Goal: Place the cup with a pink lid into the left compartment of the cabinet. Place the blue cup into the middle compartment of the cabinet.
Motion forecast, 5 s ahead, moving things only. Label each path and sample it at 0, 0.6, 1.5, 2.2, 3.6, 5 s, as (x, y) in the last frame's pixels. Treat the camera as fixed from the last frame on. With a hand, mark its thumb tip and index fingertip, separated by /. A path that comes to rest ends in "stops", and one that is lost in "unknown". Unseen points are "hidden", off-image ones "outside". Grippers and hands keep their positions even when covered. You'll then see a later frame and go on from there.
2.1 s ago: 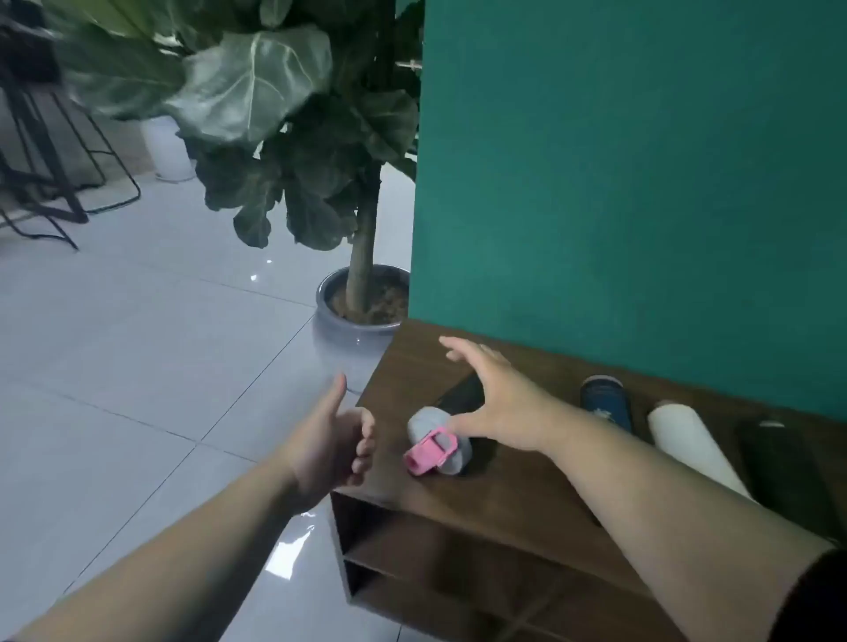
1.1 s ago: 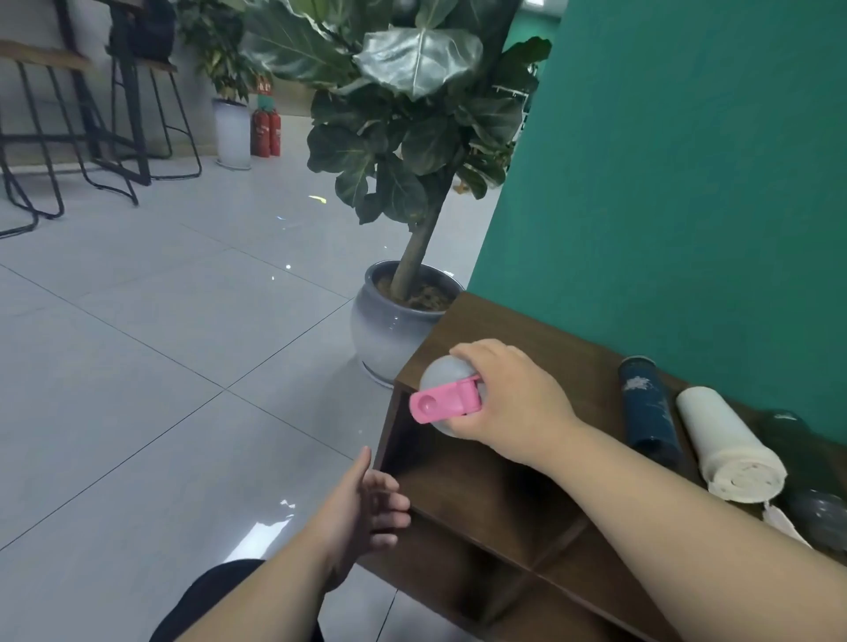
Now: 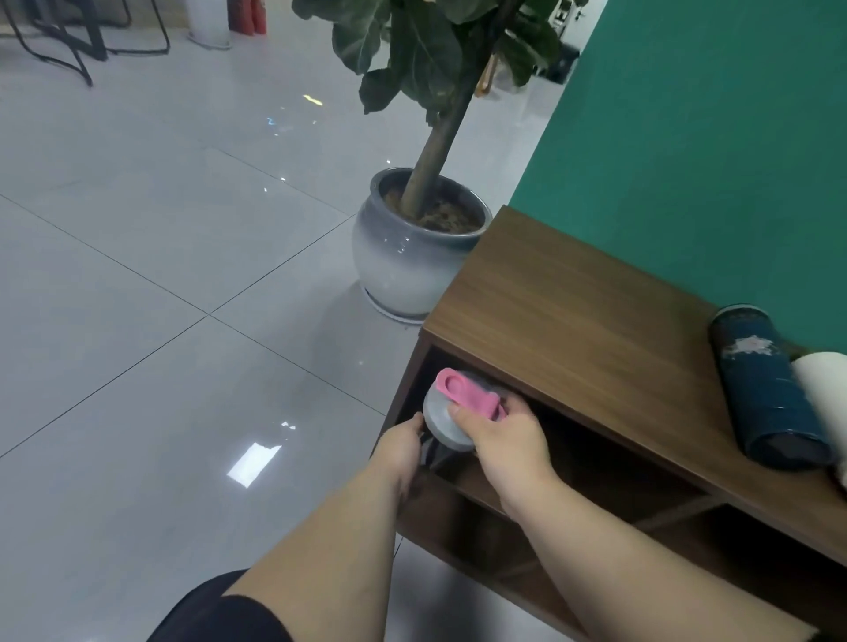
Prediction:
dark blue tumbler: (766, 388) (766, 388) (766, 388) (740, 370) (571, 478) (569, 471)
left hand: (427, 414)/(438, 434) (424, 400)/(433, 406) (463, 435)/(467, 462) (528, 489)/(545, 526) (540, 493)/(565, 503) (555, 451)/(570, 473)
right hand: (449, 410)/(481, 391) (447, 383)/(459, 393) (504, 497)/(506, 459) (735, 430)/(794, 396) (565, 491)/(603, 459) (568, 451)/(584, 461)

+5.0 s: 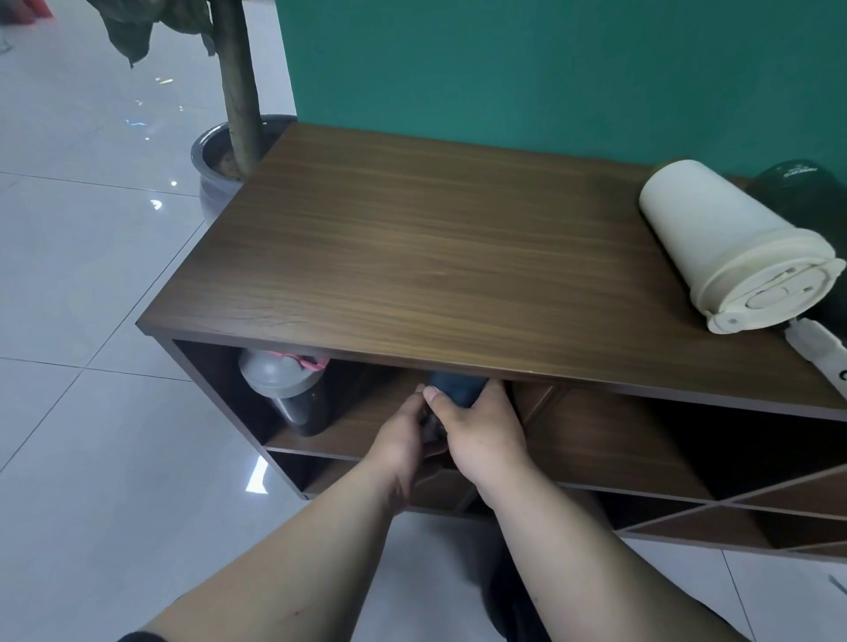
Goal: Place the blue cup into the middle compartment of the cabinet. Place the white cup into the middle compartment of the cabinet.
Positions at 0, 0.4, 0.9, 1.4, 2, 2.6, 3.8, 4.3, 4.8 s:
white coffee cup with strap: (736, 246) (736, 246) (736, 246) (736, 246) (725, 235) (643, 511) (565, 419) (580, 424) (580, 424)
dark green bottle with loop strap: (810, 212) (810, 212) (810, 212) (810, 212) (810, 212) (810, 212) (810, 212) (810, 212) (822, 250)
left hand: (424, 387)/(453, 401) (423, 393)/(453, 405) (415, 398)/(444, 414) (505, 483)/(517, 496) (511, 524)/(516, 521) (561, 486)/(586, 500) (543, 406)/(557, 422) (582, 462)/(604, 500) (644, 440)/(683, 475)
right hand: (419, 386)/(453, 386) (419, 395)/(454, 384) (421, 436)/(457, 408) (745, 406)/(778, 368) (693, 292)/(839, 221) (675, 615)/(746, 435) (559, 408)/(581, 383) (790, 457)/(798, 421) (839, 314)/outside

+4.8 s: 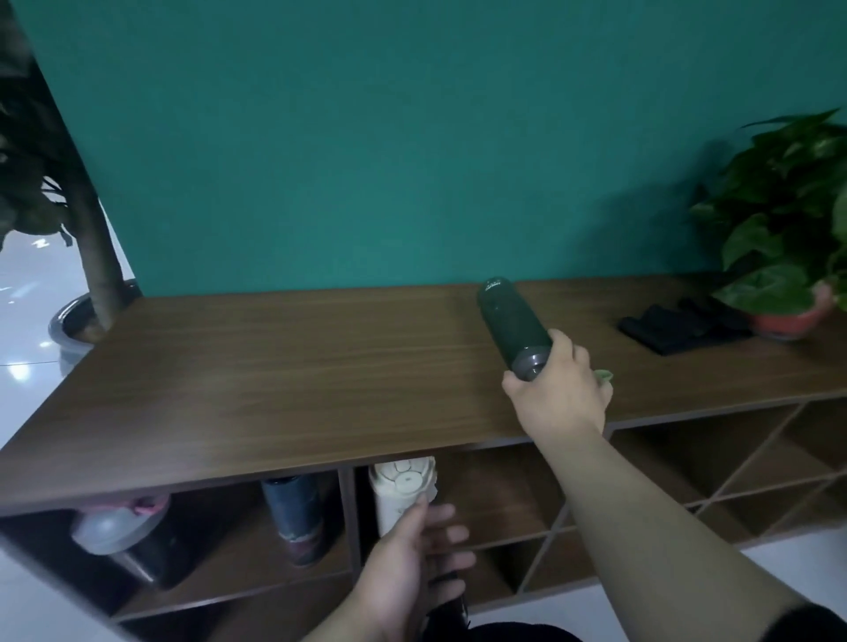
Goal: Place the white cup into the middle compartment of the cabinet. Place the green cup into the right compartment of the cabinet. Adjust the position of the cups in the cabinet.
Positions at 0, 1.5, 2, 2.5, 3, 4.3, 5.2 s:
dark green bottle with loop strap: (516, 330) (517, 490) (513, 491) (518, 489) (516, 491) (531, 486) (531, 486)
left hand: (420, 494)/(458, 514) (491, 483)/(512, 496) (491, 471)/(500, 486) (499, 463)/(497, 468) (501, 454)/(515, 475) (380, 482)/(397, 465) (240, 505)/(271, 489)
right hand: (504, 374)/(548, 337) (507, 489)/(543, 447) (504, 478)/(535, 449) (512, 486)/(527, 458) (509, 508)/(534, 461) (392, 499)/(407, 459) (260, 541)/(289, 480)

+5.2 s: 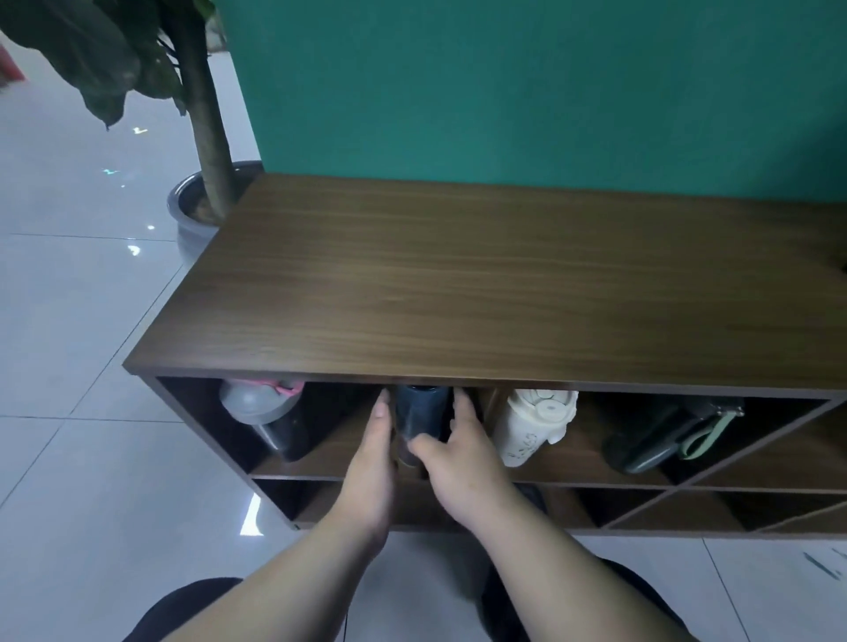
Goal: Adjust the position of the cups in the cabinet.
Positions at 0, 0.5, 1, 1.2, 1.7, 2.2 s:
shaker cup with grey and pink lid: (269, 416) (269, 416) (269, 416) (294, 409) (296, 408) (304, 413)
left hand: (381, 404)/(413, 393) (391, 407)/(431, 400) (241, 438)/(277, 419) (224, 417)/(261, 402) (213, 405)/(249, 398) (222, 396)/(270, 392)
right hand: (407, 444)/(427, 387) (405, 442)/(422, 388) (282, 444)/(324, 389) (262, 429)/(278, 387) (252, 449)/(252, 402) (237, 486)/(278, 387)

